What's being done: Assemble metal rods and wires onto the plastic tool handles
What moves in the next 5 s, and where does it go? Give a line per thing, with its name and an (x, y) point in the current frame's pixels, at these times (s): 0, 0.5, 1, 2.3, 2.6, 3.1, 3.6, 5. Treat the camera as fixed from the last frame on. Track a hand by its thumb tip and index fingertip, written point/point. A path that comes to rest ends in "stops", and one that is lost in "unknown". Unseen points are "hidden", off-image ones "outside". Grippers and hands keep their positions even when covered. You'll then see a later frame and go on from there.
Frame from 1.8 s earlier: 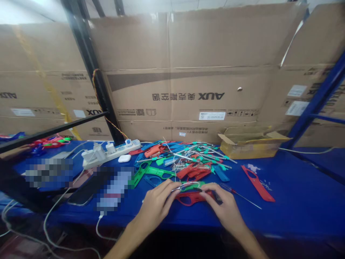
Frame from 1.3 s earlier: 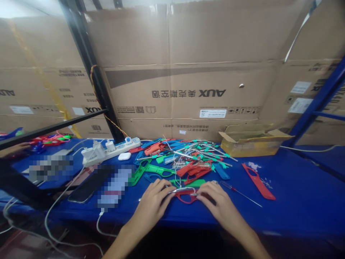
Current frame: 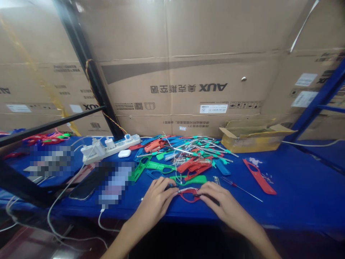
red plastic handle shell: (196, 194) (197, 195) (197, 195) (201, 199) stops
metal rod with white wire: (178, 191) (179, 192) (179, 193) (173, 196) stops
left hand: (177, 192)/(182, 192) (176, 192)/(180, 193) (177, 194)/(182, 196) (183, 197)/(190, 190) (182, 198)/(197, 195) (183, 198)/(197, 196) (182, 198)/(198, 196) (175, 200)/(196, 195)
right hand: (201, 197)/(195, 197) (201, 197)/(194, 197) (203, 205)/(194, 196) (201, 193)/(200, 198) (202, 193)/(199, 198) (200, 194)/(199, 198) (200, 197)/(200, 201) (202, 200)/(195, 197)

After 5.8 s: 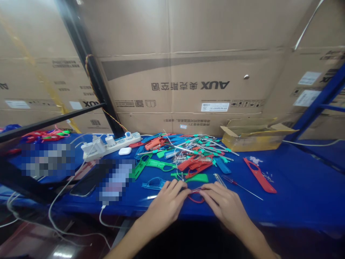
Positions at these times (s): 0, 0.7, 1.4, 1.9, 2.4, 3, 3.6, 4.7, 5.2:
red plastic handle shell: (200, 196) (200, 197) (200, 197) (199, 197) (200, 197) (202, 195) (206, 193) stops
left hand: (182, 197)/(192, 193) (183, 197)/(195, 193) (183, 197)/(194, 193) (185, 196)/(191, 189) (186, 195)/(189, 195) (186, 196)/(191, 193) (186, 193)/(186, 194) (186, 193)/(185, 178) (186, 194)/(189, 185)
right hand: (203, 193)/(199, 195) (203, 194)/(197, 196) (201, 196)/(195, 195) (202, 196)/(196, 195) (202, 196)/(196, 195) (205, 192)/(201, 194) (217, 181)/(211, 189) (237, 175)/(233, 171) (228, 180)/(224, 184)

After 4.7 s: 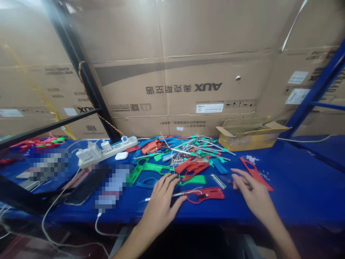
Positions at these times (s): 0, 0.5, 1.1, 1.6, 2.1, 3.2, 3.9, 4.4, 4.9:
left hand: (183, 196)/(182, 180) (184, 197)/(186, 188) (184, 198)/(186, 189) (184, 197)/(186, 189) (184, 197)/(186, 189) (184, 197)/(186, 185) (186, 145)/(187, 146) (194, 155)/(194, 158) (213, 170)/(215, 166)
right hand: (233, 175)/(229, 171) (224, 180)/(221, 184) stops

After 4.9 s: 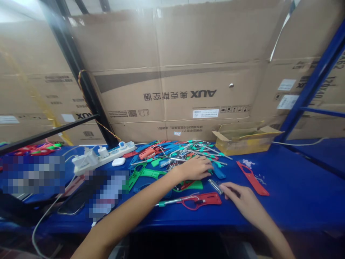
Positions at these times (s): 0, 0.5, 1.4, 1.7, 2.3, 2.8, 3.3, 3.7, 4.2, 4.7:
left hand: (210, 175)/(212, 171) (212, 155)/(209, 155) (188, 204)/(187, 203) (189, 204)/(186, 206) (189, 205)/(188, 206) (190, 206)/(189, 208) (189, 206)/(188, 208) (188, 207)/(189, 209) (188, 205)/(189, 206) (187, 201)/(187, 203)
right hand: (221, 186)/(218, 192) (221, 186)/(219, 192) (207, 208)/(202, 205) (206, 208)/(201, 204) (205, 213)/(195, 201) (206, 208)/(198, 208) (205, 206)/(199, 206) (205, 208)/(196, 205) (205, 211)/(197, 207) (204, 213)/(197, 208)

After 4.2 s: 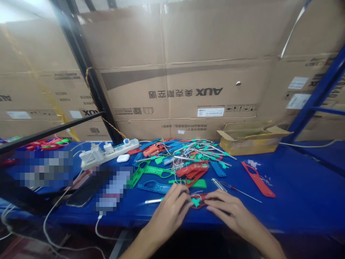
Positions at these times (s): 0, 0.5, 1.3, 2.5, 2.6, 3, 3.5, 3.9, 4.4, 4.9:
left hand: (191, 203)/(193, 204) (190, 199)/(191, 201) (193, 198)/(193, 201) (198, 203)/(194, 202) (198, 201)/(195, 201) (199, 199)/(193, 198) (195, 200)/(194, 202) (195, 200)/(195, 195) (196, 203)/(196, 200) (196, 203)/(193, 201)
right hand: (209, 209)/(201, 206) (208, 211)/(200, 206) (209, 209)/(201, 207) (208, 205)/(204, 207) (208, 205)/(204, 207) (208, 205)/(204, 207) (208, 207)/(196, 199) (207, 210)/(196, 207) (207, 210)/(196, 197) (206, 208)/(198, 202)

